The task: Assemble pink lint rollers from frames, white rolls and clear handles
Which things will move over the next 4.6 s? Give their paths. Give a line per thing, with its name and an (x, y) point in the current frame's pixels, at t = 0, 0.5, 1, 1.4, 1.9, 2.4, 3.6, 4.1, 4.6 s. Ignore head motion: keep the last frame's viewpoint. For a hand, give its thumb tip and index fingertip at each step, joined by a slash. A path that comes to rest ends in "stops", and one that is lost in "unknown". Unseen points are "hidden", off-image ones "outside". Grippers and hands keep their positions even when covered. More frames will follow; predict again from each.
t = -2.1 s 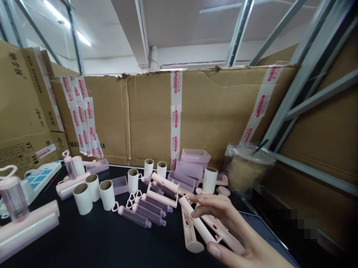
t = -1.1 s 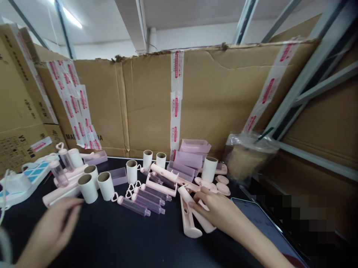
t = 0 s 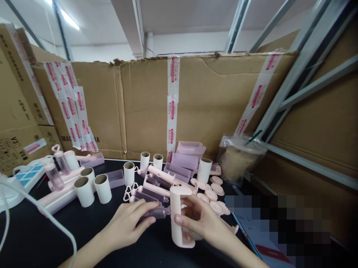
pink roller frame: (177, 216) (174, 213) (171, 217) (169, 220) (170, 217) (168, 217) (152, 242) (148, 248) (148, 248)
clear purple handle with heart loop: (157, 213) (153, 213) (155, 215) (154, 219) (154, 217) (152, 221) (138, 242) (128, 238) (128, 238)
white adhesive roll: (103, 189) (103, 189) (103, 189) (103, 189) (103, 189) (103, 189) (103, 189) (103, 190) (116, 181)
left hand: (151, 216)/(158, 203) (153, 219)/(155, 206) (151, 222)/(156, 207) (151, 223)/(155, 209) (152, 225)/(154, 209) (153, 228)/(155, 214) (134, 249)/(139, 241) (111, 185)/(108, 165) (115, 186)/(113, 169)
right hand: (174, 216)/(172, 201) (172, 213)/(172, 197) (169, 216)/(171, 198) (167, 221)/(169, 204) (165, 223)/(167, 212) (164, 225)/(166, 214) (212, 189)/(208, 191) (208, 189)/(207, 193) (209, 183)/(206, 177)

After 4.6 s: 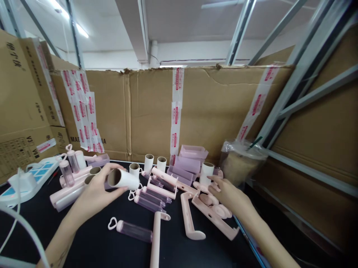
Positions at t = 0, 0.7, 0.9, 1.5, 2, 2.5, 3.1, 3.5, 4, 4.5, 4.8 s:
white adhesive roll: (124, 179) (156, 193) (155, 193) (164, 209) (163, 208) (157, 197) (156, 188) (159, 190) (160, 192) (161, 197) (165, 201)
pink oval end cap: (205, 189) (166, 240) (165, 243) (172, 198) (167, 203) (144, 182) (140, 186) (142, 188) (143, 188) (144, 190) (149, 188)
pink oval end cap: hidden hidden hidden hidden hidden (216, 203) (179, 189) (178, 191) (179, 194) (180, 202) (181, 213)
left hand: (124, 183)/(123, 168) (160, 199)/(155, 179) (158, 198)/(154, 179) (169, 219)/(165, 191) (167, 216)/(171, 195) (151, 187)/(146, 177) (146, 182)/(143, 183) (148, 185)/(145, 184) (149, 185)/(147, 185) (151, 188)/(149, 188) (156, 192)/(151, 184)
right hand: (212, 186)/(209, 180) (181, 222)/(176, 225) (170, 254)/(168, 242) (186, 207)/(177, 200) (178, 218)/(166, 204) (216, 204)/(212, 205) (182, 193)/(181, 188) (179, 198)/(181, 193) (180, 202)/(176, 196) (175, 212)/(176, 207) (174, 218)/(169, 192)

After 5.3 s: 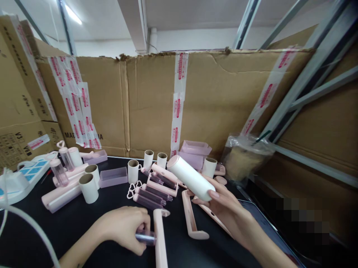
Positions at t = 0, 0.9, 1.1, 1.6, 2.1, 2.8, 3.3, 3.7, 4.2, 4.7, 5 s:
pink roller frame: (160, 238) (165, 205) (164, 204) (168, 211) (163, 222) (170, 229) (173, 233) (172, 234) (168, 225) (170, 248) (169, 253)
clear purple handle with heart loop: (144, 237) (153, 215) (154, 214) (160, 240) (158, 245) (169, 252) (170, 254) (170, 257) (167, 250) (176, 262) outside
white adhesive roll: (192, 179) (176, 190) (175, 190) (169, 195) (164, 205) (166, 212) (167, 215) (167, 214) (165, 209) (163, 230) (161, 231)
pink oval end cap: (173, 163) (157, 179) (156, 179) hidden hidden hidden hidden hidden hidden hidden hidden
pink oval end cap: (211, 195) (196, 201) (195, 201) (189, 201) (182, 210) (184, 216) (186, 221) (186, 218) (185, 213) (181, 231) (180, 227)
left hand: (141, 248)/(146, 234) (162, 218)/(156, 190) (162, 217)/(157, 192) (149, 185)/(153, 187) (157, 194)/(154, 194) (159, 198)/(155, 201) (161, 200)/(156, 203) (161, 200)/(156, 203) (157, 196)/(153, 199) (161, 235)/(154, 213) (181, 246)/(178, 230)
right hand: (210, 188)/(197, 175) (194, 193)/(183, 184) (191, 193)/(181, 186) (186, 200)/(180, 191) (181, 207)/(178, 215) (182, 210)/(185, 220) (185, 216)/(190, 227) (185, 215)/(191, 230) (182, 209)/(186, 219) (179, 226)/(184, 228) (177, 224)/(184, 225)

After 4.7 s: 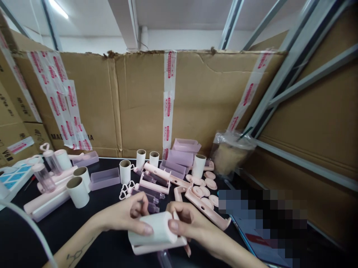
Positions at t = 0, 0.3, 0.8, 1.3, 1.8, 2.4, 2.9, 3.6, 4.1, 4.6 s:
pink roller frame: (159, 246) (157, 247) (157, 258) (145, 237) (140, 238) (162, 191) (150, 190) (156, 198) (155, 207) (163, 229)
clear purple handle with heart loop: (164, 260) (164, 264) outside (156, 257) (145, 262) (149, 214) (133, 203) (140, 205) (138, 207) (150, 223)
white adhesive roll: (154, 229) (152, 229) (161, 232) (154, 214) (161, 224) (166, 178) (158, 181) (165, 191) (167, 204) (174, 234)
pink oval end cap: (171, 228) (170, 224) (171, 235) (169, 216) (172, 226) (186, 189) (174, 196) (178, 210) hidden hidden
translucent purple roller cover: (186, 145) (186, 145) (186, 145) (186, 145) (186, 145) (186, 145) (184, 145) (202, 186) (177, 204) (181, 238)
left hand: (152, 233)/(146, 212) (171, 242)/(169, 226) (176, 259)/(165, 243) (170, 240)/(166, 229) (175, 264)/(164, 231) (153, 202)/(151, 197) (142, 200)/(139, 194) (144, 208)/(144, 199) (146, 210)/(146, 199) (154, 230)/(161, 215)
right hand: (169, 223)/(175, 224) (167, 222)/(174, 222) (169, 236)/(183, 227) (169, 224)/(162, 206) (168, 243)/(165, 215) (181, 190)/(183, 185) (185, 144)/(184, 139) (200, 174)/(188, 166) (176, 196)/(167, 181) (188, 247)/(169, 193)

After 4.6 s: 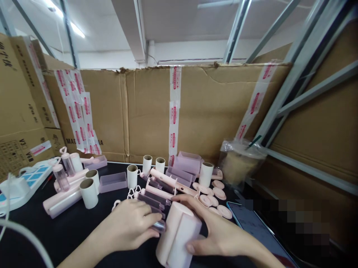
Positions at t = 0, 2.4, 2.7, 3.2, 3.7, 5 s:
pink roller frame: (169, 232) (34, 200) stops
clear purple handle with heart loop: (157, 225) (28, 181) stops
white adhesive roll: (179, 238) (41, 203) stops
pink roller frame: hidden (187, 219) (197, 225) (172, 217) (168, 222) (171, 238)
clear purple handle with heart loop: (147, 207) (147, 207) (151, 210) (151, 219) (152, 221) (152, 238)
translucent purple roller cover: (186, 241) (43, 206) stops
left hand: (160, 232)/(167, 219) (95, 221)/(96, 210) (146, 223)/(154, 207) (149, 223)/(153, 207) (150, 228)/(153, 213) (157, 257)/(154, 233)
right hand: (193, 252)/(174, 198) (184, 212)/(189, 215) (194, 219)/(202, 224) (171, 222)/(166, 204) (164, 228)/(164, 214) (167, 242)/(159, 222)

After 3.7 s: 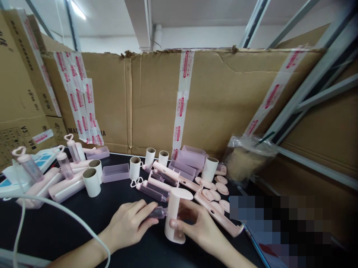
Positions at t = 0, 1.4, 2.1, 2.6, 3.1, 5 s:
white adhesive roll: (92, 182) (92, 182) (91, 182) (91, 182) (160, 208) (155, 183)
pink roller frame: (173, 215) (175, 231) (167, 235) stops
clear purple handle with heart loop: (155, 213) (155, 229) (141, 225) stops
pink oval end cap: hidden hidden hidden (208, 189) (190, 182) (136, 182)
left hand: (153, 219)/(156, 205) (159, 247)/(157, 224) (116, 175)/(111, 167) (98, 177)/(89, 165) (167, 196)/(158, 171) (142, 178)/(144, 171)
right hand: (168, 221)/(167, 207) (171, 235)/(163, 215) (208, 191)/(205, 193) (201, 189)/(206, 191) (190, 179)/(193, 179) unknown

